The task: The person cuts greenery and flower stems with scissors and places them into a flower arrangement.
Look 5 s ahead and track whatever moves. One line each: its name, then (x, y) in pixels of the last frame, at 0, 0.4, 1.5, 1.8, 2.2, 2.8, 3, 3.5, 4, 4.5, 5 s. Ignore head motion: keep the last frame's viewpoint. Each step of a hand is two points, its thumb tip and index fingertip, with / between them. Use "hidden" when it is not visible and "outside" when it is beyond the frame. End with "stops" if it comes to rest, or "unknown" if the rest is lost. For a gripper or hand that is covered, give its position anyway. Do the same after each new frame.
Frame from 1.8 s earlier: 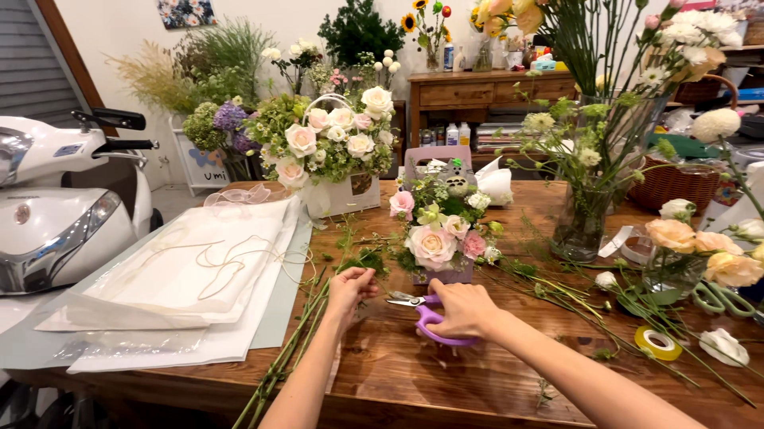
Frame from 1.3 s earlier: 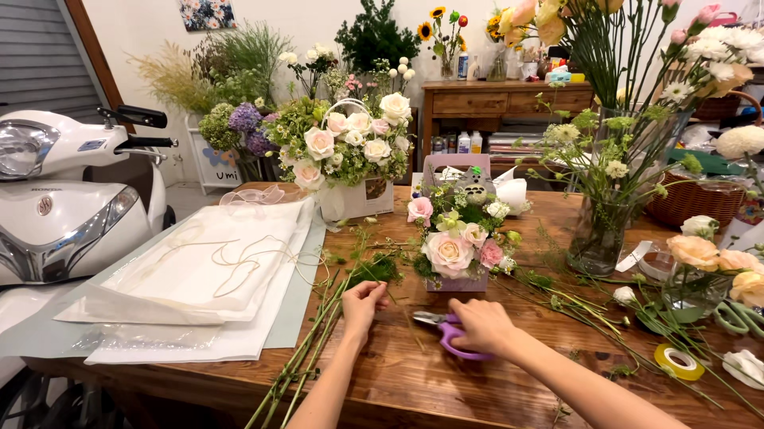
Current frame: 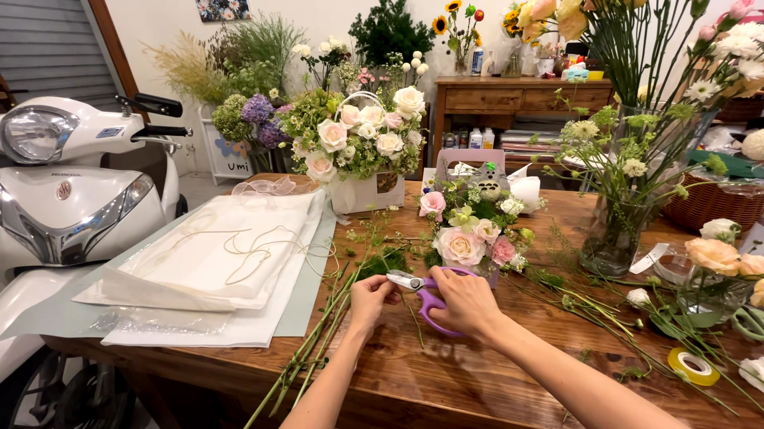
purple-handled scissors: (427, 293) (457, 318) (557, 339) (557, 339) (557, 337) (557, 339) (557, 339) (556, 338) (554, 338) (555, 337) (542, 313)
thin wispy green sprig: (374, 248) (368, 244) (394, 242) (395, 241) stops
left hand: (395, 280)/(399, 280) (378, 264)/(382, 265) (419, 262)/(420, 260) (420, 266)/(425, 263) (420, 267)/(423, 272) (420, 269)/(426, 268) (421, 268)/(426, 269) (420, 262)/(421, 260) (415, 262)/(416, 256) (420, 262)/(422, 259) (419, 261)/(420, 253)
right hand: (435, 311)/(433, 280) (455, 324)/(464, 308) (553, 346)/(568, 330) (553, 347)/(570, 331) (550, 344)/(570, 333) (549, 343)/(569, 333) (550, 343)/(569, 333) (549, 339)/(567, 330) (547, 337)/(569, 333) (549, 338)/(569, 332) (531, 316)/(543, 314)

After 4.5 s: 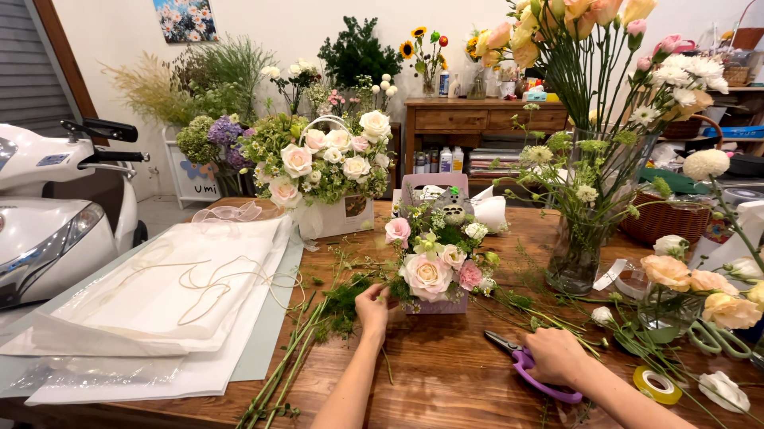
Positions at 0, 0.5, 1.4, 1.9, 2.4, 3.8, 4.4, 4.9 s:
purple-handled scissors: (524, 360) (508, 337) (371, 276) (365, 276) (414, 313) (499, 354) (503, 359) (511, 373)
thin wispy green sprig: (362, 265) (363, 263) (336, 266) stops
small green sprig: hidden hidden hidden hidden hidden (281, 280) (307, 244) (410, 327)
left hand: (388, 289)/(390, 285) (386, 288)/(388, 279) (360, 285)/(361, 280) (359, 289)/(359, 286) (345, 287)/(348, 286) (323, 283)/(320, 284) (317, 230)/(322, 234) (420, 316)/(420, 324)
right hand: (518, 361)/(537, 354) (497, 341)/(509, 338) (360, 288)/(379, 267) (355, 290)/(373, 267) (409, 328)/(416, 310) (508, 375)/(503, 355) (501, 392)/(506, 353) (473, 328)/(464, 315)

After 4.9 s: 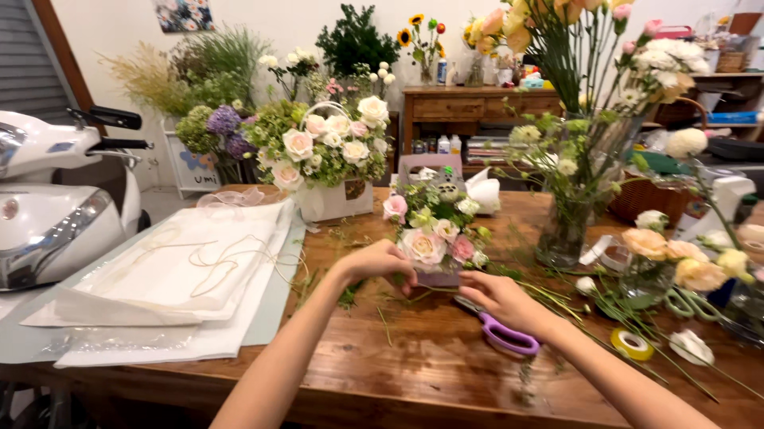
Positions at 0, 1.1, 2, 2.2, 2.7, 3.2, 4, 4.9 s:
purple-handled scissors: (495, 328) (495, 328) (560, 313) (559, 312) (558, 315) (559, 317) (590, 330) (620, 351)
small green sprig: (406, 286) (496, 290) (504, 279) (508, 278) (509, 277) (513, 278) (522, 287) hidden
left hand: (415, 276)/(416, 284) (508, 286)/(504, 281) (499, 272)/(497, 268) (504, 268)/(501, 265) (504, 268)/(501, 267) (507, 271)/(504, 270) (507, 279)/(513, 277) (580, 202)/(589, 199)
right hand: (462, 288)/(455, 277) (500, 299)/(496, 298) (542, 318)/(545, 314) (539, 316)/(545, 313) (538, 317)/(545, 314) (538, 321)/(543, 316) (581, 331)/(584, 324) (622, 362)/(625, 342)

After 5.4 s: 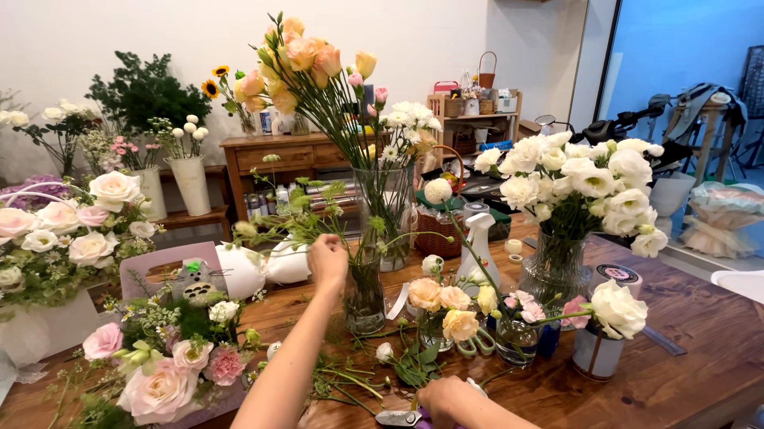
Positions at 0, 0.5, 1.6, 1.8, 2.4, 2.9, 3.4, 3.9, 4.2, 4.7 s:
purple-handled scissors: (418, 419) (420, 420) (431, 427) (434, 425) (433, 351) (438, 390) (466, 374) (506, 346) (452, 373) (423, 374)
long green lace flower stem: (334, 236) (346, 223) (278, 185) (184, 218) (332, 337) (395, 367) (365, 349) outside outside outside
left hand: (333, 250)/(339, 241) (340, 225)/(324, 199) (242, 92)/(251, 107) (190, 94)/(207, 105) (315, 261)/(320, 265) (362, 287)/(366, 288) (292, 306)/(306, 305) (302, 368)/(294, 370) (312, 393)/(286, 380) (375, 369)/(385, 358)
right hand: outside/(434, 414) outside/(436, 419) outside/(436, 411) outside/(427, 404) (411, 315)/(421, 323) (399, 372)/(422, 352) (433, 365)/(447, 347) (476, 353)/(480, 334) (423, 385)/(428, 359) (391, 385)/(398, 362)

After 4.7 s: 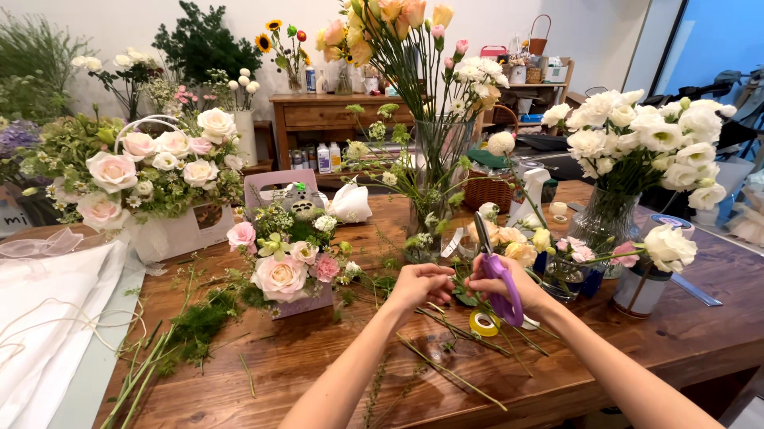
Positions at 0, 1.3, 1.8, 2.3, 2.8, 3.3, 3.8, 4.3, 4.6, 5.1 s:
purple-handled scissors: (495, 274) (481, 294) (489, 313) (474, 330) (467, 328) stops
short green lace flower sprig: (388, 276) (388, 255) (385, 257) (388, 257) (398, 261) (417, 270) (391, 278) (369, 256) (195, 275) (212, 266)
left hand: (445, 278)/(453, 272) (416, 270)/(415, 271) (409, 270)/(409, 272) (416, 273)/(419, 273) (427, 280)/(428, 279) (401, 263)/(421, 269) (398, 288)/(383, 284) (389, 278)/(385, 270) (247, 293)/(246, 289) (249, 289)/(248, 285)
right hand: (463, 286)/(468, 271) (493, 306)/(480, 286) (467, 340)/(493, 309) (475, 342)/(475, 319) (437, 306)/(435, 303) (436, 303)/(434, 304) (446, 285)/(441, 283) (381, 304)/(376, 293) (385, 318)/(381, 312) (388, 354)/(382, 315)

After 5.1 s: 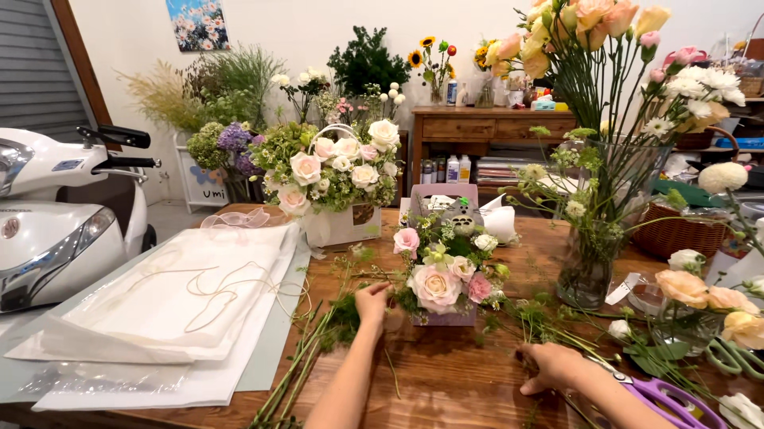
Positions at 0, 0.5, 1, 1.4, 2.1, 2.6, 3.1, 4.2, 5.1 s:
purple-handled scissors: (654, 396) (654, 396) (654, 396) (654, 396) (654, 396) (654, 396) (654, 396) (484, 374) (442, 365)
short green lace flower sprig: (364, 260) (378, 267) (381, 265) (379, 263) (353, 248) (352, 241) (352, 270) (355, 277) (358, 276)
left hand: (391, 288)/(391, 284) (391, 303)/(397, 288) (389, 305)/(396, 292) (387, 303)/(395, 291) (382, 267)/(384, 263) (384, 257)/(384, 254) (379, 292)/(377, 290) (383, 303)/(382, 302) (392, 312)/(392, 311)
right hand: (525, 394)/(519, 348) (525, 395)/(521, 349) (524, 395)/(521, 349) (520, 394)/(518, 350) (520, 394)/(519, 350) (520, 394)/(518, 350) (596, 383)/(586, 357) (477, 385)/(473, 354) (448, 376)/(447, 349)

